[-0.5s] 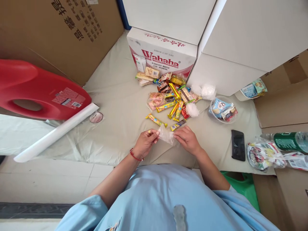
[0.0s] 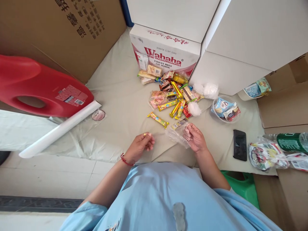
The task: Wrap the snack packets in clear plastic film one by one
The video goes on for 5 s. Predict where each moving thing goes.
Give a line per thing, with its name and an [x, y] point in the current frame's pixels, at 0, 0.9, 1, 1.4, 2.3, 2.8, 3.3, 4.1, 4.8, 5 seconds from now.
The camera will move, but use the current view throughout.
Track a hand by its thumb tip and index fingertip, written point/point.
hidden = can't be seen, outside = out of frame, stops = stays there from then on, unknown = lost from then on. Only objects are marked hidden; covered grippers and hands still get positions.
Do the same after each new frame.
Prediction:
clear plastic film sheet: [177, 133] [169, 135] [167, 136] [160, 135] [162, 136] [166, 133] [172, 127] [162, 138] [162, 140] [160, 142]
left hand: [154, 134]/[155, 141] [148, 139]/[141, 141] [144, 141]/[136, 141] [131, 144]/[123, 141] [149, 137]/[144, 139] [151, 124]/[148, 128] [165, 134]/[163, 138] [137, 126]/[137, 132] [145, 136]/[141, 144] [144, 134]/[143, 143]
right hand: [187, 126]/[188, 129] [196, 123]/[196, 125] [194, 123]/[194, 125] [190, 128]/[189, 129] [162, 151]/[162, 144] [173, 136]/[174, 138] [176, 133]/[174, 136] [181, 132]/[184, 134] [186, 132]/[186, 133] [174, 141]/[173, 137]

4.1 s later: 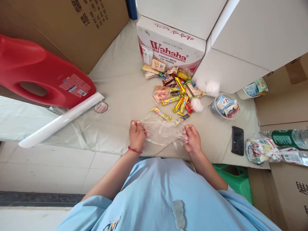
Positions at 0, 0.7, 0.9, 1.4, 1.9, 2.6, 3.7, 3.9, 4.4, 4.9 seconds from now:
clear plastic film sheet: [165, 132] [166, 134] [166, 136] [164, 141] [166, 140] [160, 131] [157, 147] stops
green-ended cracker packet: [150, 69] [150, 69] [150, 69] [150, 69] [150, 69] [150, 69] [150, 69] [150, 69] [150, 69] [144, 67]
brown-striped snack packet: [191, 90] [191, 90] [191, 90] [191, 90] [191, 90] [191, 90] [208, 91] [195, 94] [193, 87] [195, 94]
left hand: [142, 118]/[141, 124] [149, 129]/[145, 137] [147, 127]/[146, 136] [146, 124]/[146, 131] [148, 130]/[148, 129] [146, 138]/[147, 125] stops
right hand: [185, 125]/[187, 128] [188, 126]/[187, 128] [178, 134]/[176, 130] [152, 156]/[151, 158] [143, 154]/[141, 154] [183, 124]/[180, 125] [206, 89]/[206, 92] [196, 93]/[199, 95] [194, 83]/[195, 82] [146, 71]/[146, 62]

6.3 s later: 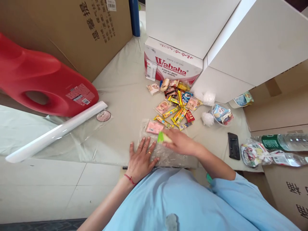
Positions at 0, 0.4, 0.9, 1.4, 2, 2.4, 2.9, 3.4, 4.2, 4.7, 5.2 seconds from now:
clear plastic film sheet: [166, 153] [166, 153] [166, 153] [166, 153] [166, 153] [166, 153] [170, 152] [168, 141] [165, 135] [163, 138] [166, 141]
green-ended cracker packet: [165, 138] [152, 141] [164, 134] [162, 143] [166, 144] [166, 144] [166, 144] [166, 144] [168, 141] [166, 140] [164, 141]
pink wafer packet: [154, 128] [154, 128] [154, 128] [154, 128] [162, 122] [177, 112] stops
left hand: [156, 156]/[155, 142] [155, 153]/[154, 144] [155, 153]/[151, 138] [152, 154]/[151, 140] [150, 154]/[150, 140] [137, 168]/[149, 159] [141, 153]/[142, 152] [150, 153]/[144, 144] [164, 142]/[166, 137] [162, 143]/[165, 141] unknown
right hand: [163, 143]/[161, 130] [148, 146]/[146, 141] [161, 139]/[159, 126] [164, 151]/[161, 138] [165, 122]/[162, 117] [185, 148]/[179, 146] [186, 155]/[183, 156] [184, 140]/[183, 142] [166, 124]/[163, 115] [168, 139]/[162, 137] [168, 149]/[159, 147]

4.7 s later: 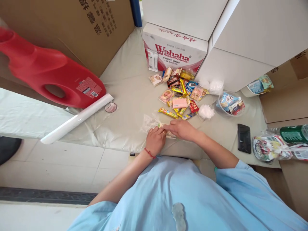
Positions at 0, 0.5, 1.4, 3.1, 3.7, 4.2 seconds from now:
clear plastic film sheet: [163, 127] [166, 130] [171, 130] hidden [234, 99] [234, 99]
green-ended cracker packet: [167, 130] [166, 130] [168, 130] hidden [234, 99] [234, 99]
right hand: [169, 129]/[164, 127] [170, 138]/[161, 137] [184, 134]/[184, 133] unknown

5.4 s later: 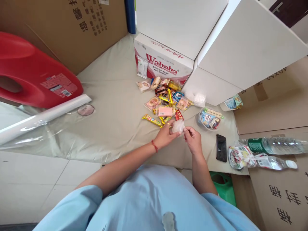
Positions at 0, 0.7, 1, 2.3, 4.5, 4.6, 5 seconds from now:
wad of plastic film: [178, 127] [186, 110] stops
clear plastic film sheet: hidden [183, 133] [167, 136] [169, 143] [183, 144] [185, 144] [182, 143]
left hand: [181, 132]/[175, 124] [181, 128]/[177, 129] [163, 127]/[159, 131] [170, 136]/[172, 135] [171, 146]/[176, 133] [172, 147]/[176, 137] [166, 161]/[163, 162]
right hand: [185, 128]/[184, 129] [191, 136]/[191, 137] [179, 136]/[178, 135] [172, 134]/[173, 135] unknown

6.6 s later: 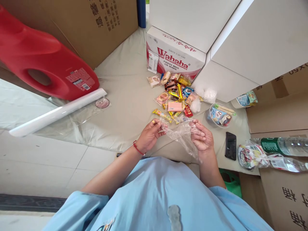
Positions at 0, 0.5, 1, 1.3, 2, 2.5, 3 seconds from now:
clear plastic film sheet: [182, 133] [175, 134] [181, 142] [178, 133] [162, 129] [156, 133] [154, 131]
right hand: [195, 126]/[197, 121] [175, 131]/[179, 128] [184, 148]/[184, 147] [199, 130]/[199, 128] [176, 130]/[180, 125] [174, 134]/[177, 131] [175, 139]/[176, 136]

